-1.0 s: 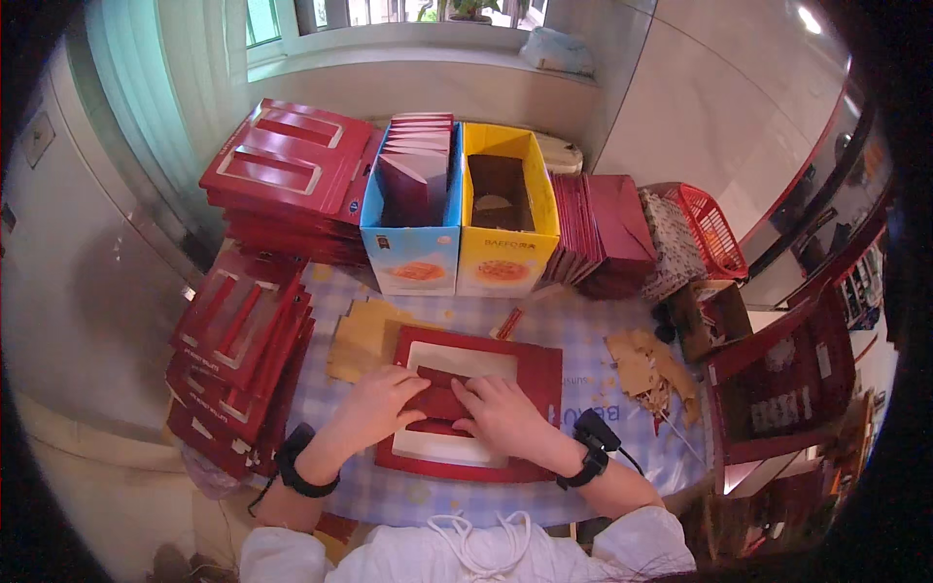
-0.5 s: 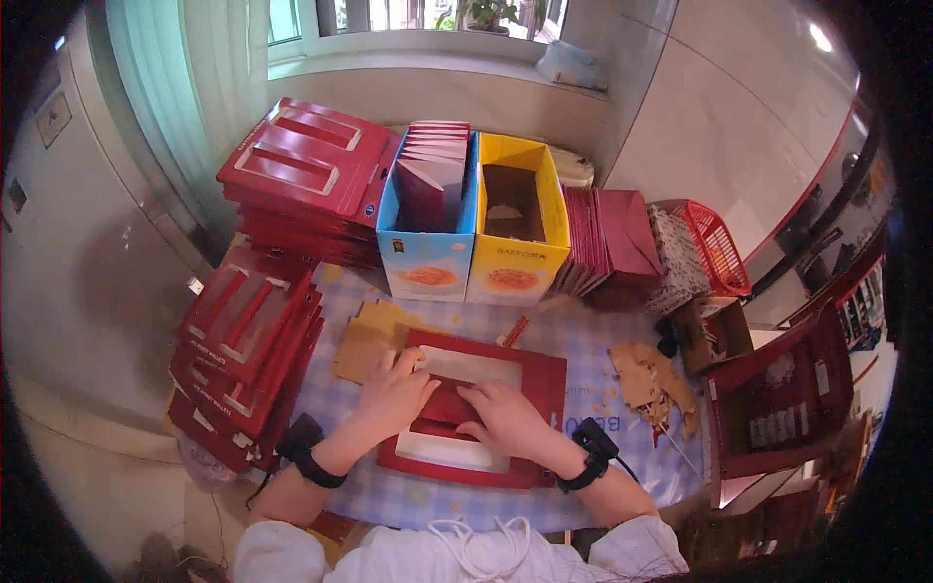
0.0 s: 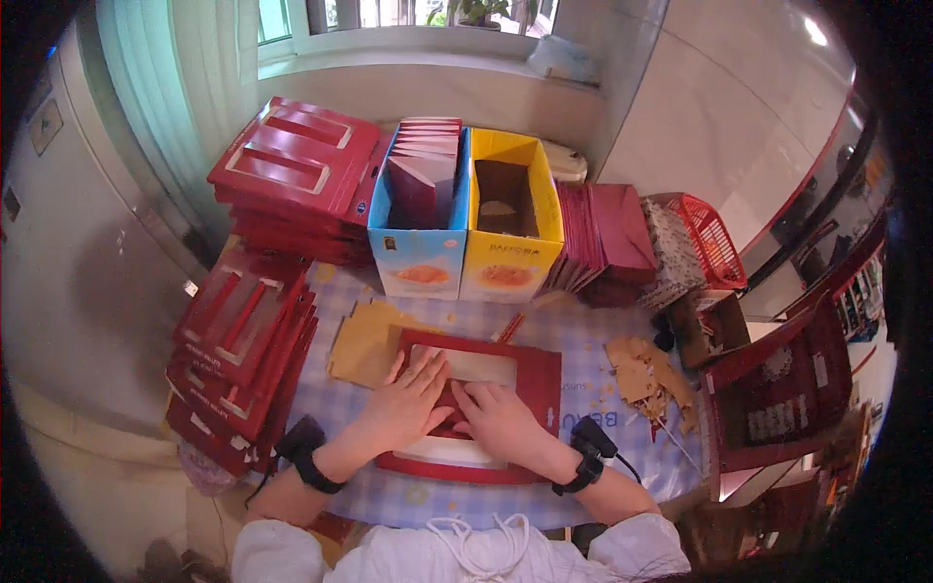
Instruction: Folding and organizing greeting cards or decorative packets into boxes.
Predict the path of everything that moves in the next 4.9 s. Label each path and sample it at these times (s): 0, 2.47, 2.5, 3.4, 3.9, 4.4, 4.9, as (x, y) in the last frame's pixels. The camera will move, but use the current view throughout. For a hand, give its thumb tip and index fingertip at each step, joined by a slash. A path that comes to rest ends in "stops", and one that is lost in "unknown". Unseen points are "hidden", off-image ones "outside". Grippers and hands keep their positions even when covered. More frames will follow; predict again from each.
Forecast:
bunch of red cards and envelopes: hidden hidden hidden hidden (619, 252) (408, 302) (339, 270)
left hand: (446, 411)/(442, 367) (463, 447)/(466, 391) (462, 445)/(465, 390) (450, 421)/(455, 379) (471, 400)/(486, 353) (367, 301)/(421, 248) (332, 277)/(350, 220)
right hand: (456, 433)/(457, 390) (515, 413)/(514, 386) (523, 403)/(522, 381) (540, 267)/(544, 268) (643, 268)/(645, 279) (466, 408)/(475, 395) (542, 262)/(539, 251)

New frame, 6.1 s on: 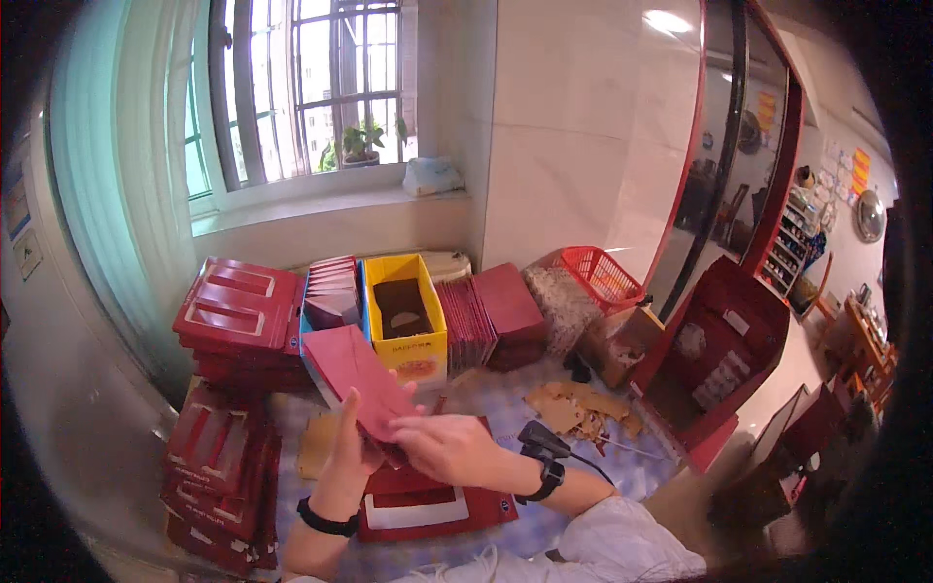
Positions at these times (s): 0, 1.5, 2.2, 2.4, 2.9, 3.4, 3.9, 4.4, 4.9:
bunch of red cards and envelopes: (359, 389) (358, 386) (346, 384) (335, 381) (337, 382) (340, 382) (341, 385) (346, 383) (350, 385)
red card with white lace emblem: hidden hidden hidden hidden hidden hidden hidden (459, 334) (488, 303)
left hand: (361, 390)/(390, 374) (363, 392)/(376, 368) (354, 392)/(360, 361) (338, 389)/(348, 359) (330, 383)/(345, 360) (335, 387)/(348, 360) (334, 385)/(348, 362) (346, 385)/(356, 360) (365, 398)/(362, 363)
right hand: (409, 451)/(397, 433) (514, 311)/(522, 309) (439, 371)/(441, 360) (459, 348)/(457, 341) (447, 353)/(450, 342) (450, 346)/(452, 336) (454, 327)/(461, 325) (455, 346)/(464, 324) (531, 320)/(534, 304)

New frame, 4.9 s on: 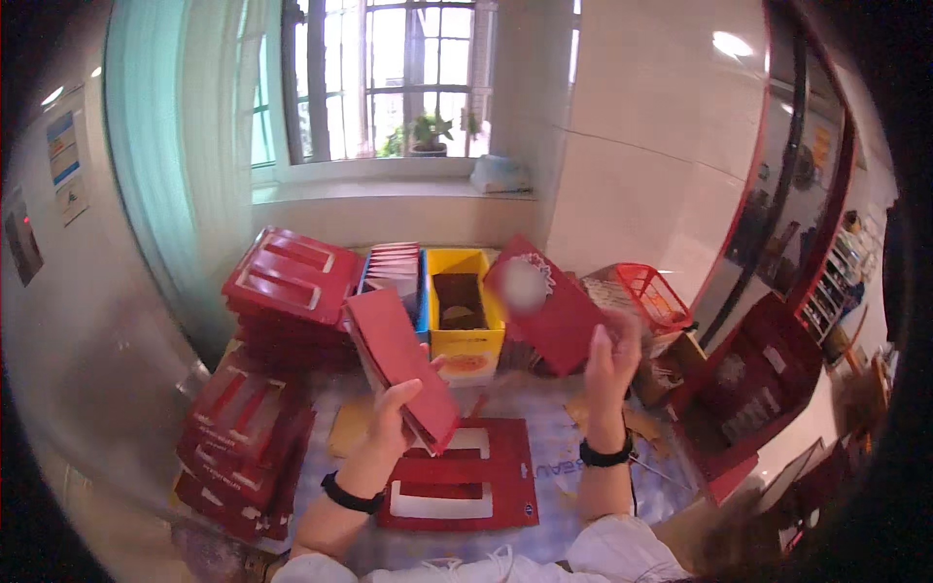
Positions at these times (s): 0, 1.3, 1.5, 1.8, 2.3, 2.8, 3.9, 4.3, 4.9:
red cardboard packaging sleeve with two windows: (458, 472) (458, 472) (458, 472) (458, 472) (458, 472) (458, 472) (468, 490) (455, 496) (427, 498)
bunch of red cards and envelopes: (401, 369) (452, 449) (452, 457) (456, 465) hidden hidden hidden hidden hidden
red card with white lace emblem: (551, 306) (468, 449) (468, 457) (469, 464) (453, 442) (439, 505) (329, 527) (372, 571) (356, 572)
left hand: (416, 384)/(415, 349) (463, 500)/(445, 424) (469, 505)/(456, 425) (469, 506)/(451, 430) (460, 487)/(416, 418) (404, 508)/(410, 485) (288, 543)/(274, 523) outside/(327, 571) outside/(324, 569)
right hand: (590, 328)/(595, 312) (434, 496)/(441, 437) (430, 504)/(443, 444) (432, 519)/(462, 437) (446, 469)/(448, 424) (457, 491)/(433, 474) (443, 542)/(440, 500) (506, 549)/(494, 535) (442, 563)/(433, 541)

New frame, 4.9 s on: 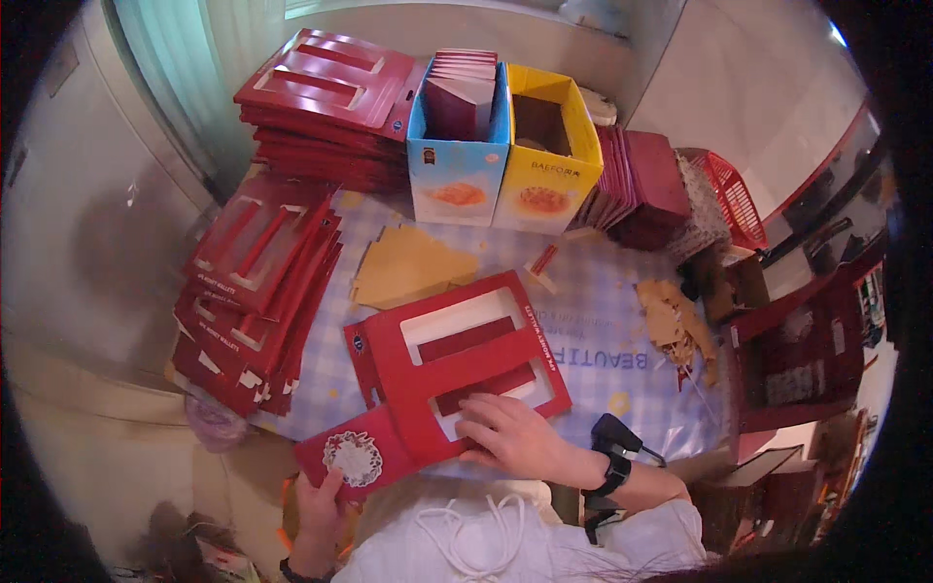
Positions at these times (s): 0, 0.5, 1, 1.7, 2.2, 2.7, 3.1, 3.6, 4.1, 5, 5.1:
red card with white lace emblem: (364, 453) (358, 451) (353, 450) (348, 447) (345, 446) (345, 447) (345, 450) (344, 455) (353, 458) stops
left hand: (337, 469)/(329, 448) (333, 463)/(328, 443) (332, 463)/(327, 438) (324, 459)/(322, 431) (315, 442)/(314, 419) (316, 443)/(315, 422) (318, 447)/(313, 422) (314, 455)/(314, 429) (361, 436)/(360, 407) (366, 430)/(375, 416) (367, 430)/(375, 416)
right hand: (466, 456)/(462, 428) (462, 459)/(459, 412) (468, 417)/(452, 392) (443, 395)/(434, 384) (438, 402)/(430, 386) (438, 397)/(426, 387) (435, 395)/(426, 384) (434, 399)/(423, 386) (434, 399)/(423, 385) (435, 405)/(421, 389) (436, 407)/(421, 390)

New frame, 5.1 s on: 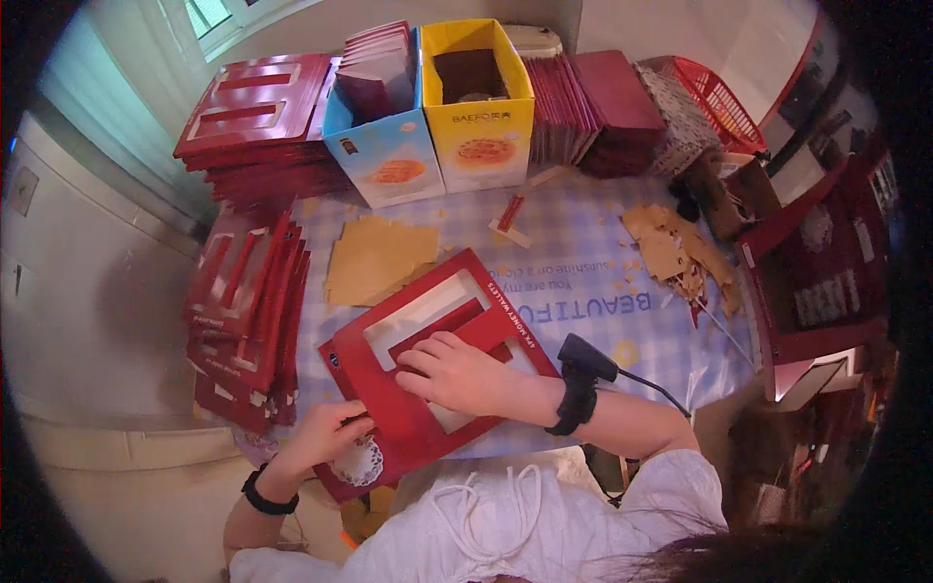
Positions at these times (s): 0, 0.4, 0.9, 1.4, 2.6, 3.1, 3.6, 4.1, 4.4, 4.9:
red card with white lace emblem: (366, 456) (364, 451) (363, 453) (363, 454) (376, 465) (373, 467) (373, 468) (378, 472) stops
left hand: (370, 425)/(376, 410) (367, 420)/(357, 404) (371, 418)/(360, 407) (370, 419)/(358, 409) (369, 430)/(355, 424) (376, 439)/(373, 423) (375, 439)/(375, 424) (378, 444)/(383, 429) (379, 448)/(388, 429) (382, 441)/(390, 423)
right hand: (428, 391)/(408, 377) (431, 390)/(409, 376) (430, 394)/(408, 376) (476, 448)/(471, 431) (475, 448)/(461, 436) (460, 441)/(439, 398) (449, 441)/(433, 400) stops

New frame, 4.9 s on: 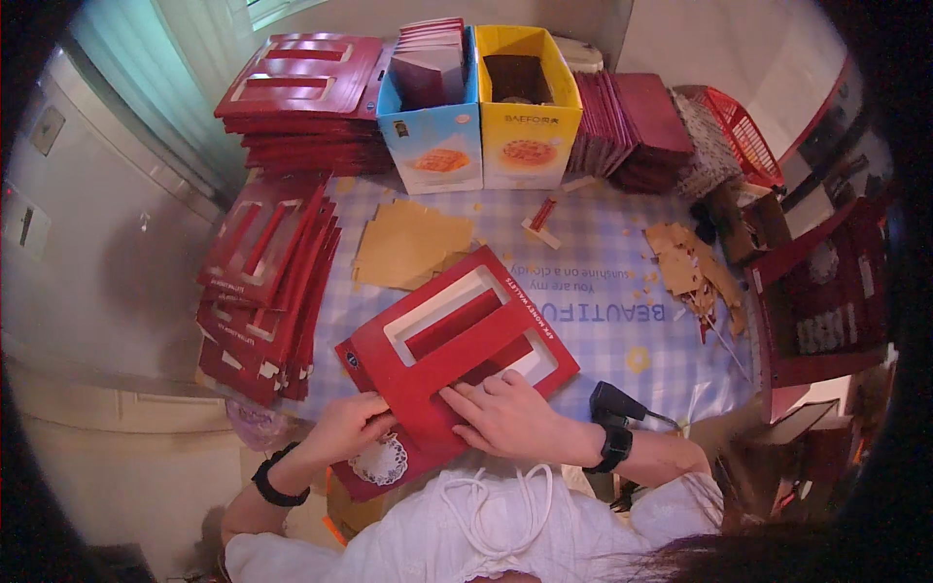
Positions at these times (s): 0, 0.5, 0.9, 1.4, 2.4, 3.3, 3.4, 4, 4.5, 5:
red cardboard packaging sleeve with two windows: (461, 354) (458, 350) (455, 356) (455, 366) (466, 291) (473, 298) (473, 298) (477, 304) (476, 319) (516, 407)
red card with white lace emblem: (391, 453) (397, 447) (399, 449) (428, 431) (470, 366) (480, 360) (481, 362) (490, 367) hidden hidden
left hand: (393, 423)/(403, 407) (339, 466)/(312, 444) (370, 470)/(354, 441) (403, 453)/(390, 425) (402, 387)/(414, 368) (429, 388)/(445, 362) (428, 388)/(444, 363) (458, 390)/(479, 362) (423, 373)/(452, 339) (482, 482)/(475, 407)
right hand: (461, 429)/(447, 389) (465, 432)/(456, 389) (466, 445)/(461, 401) (470, 464)/(468, 444) (593, 273)/(567, 251) (597, 284)/(575, 252) (600, 284)/(575, 254) (595, 292)/(577, 254) (617, 362)/(691, 266) (591, 436)/(589, 396)

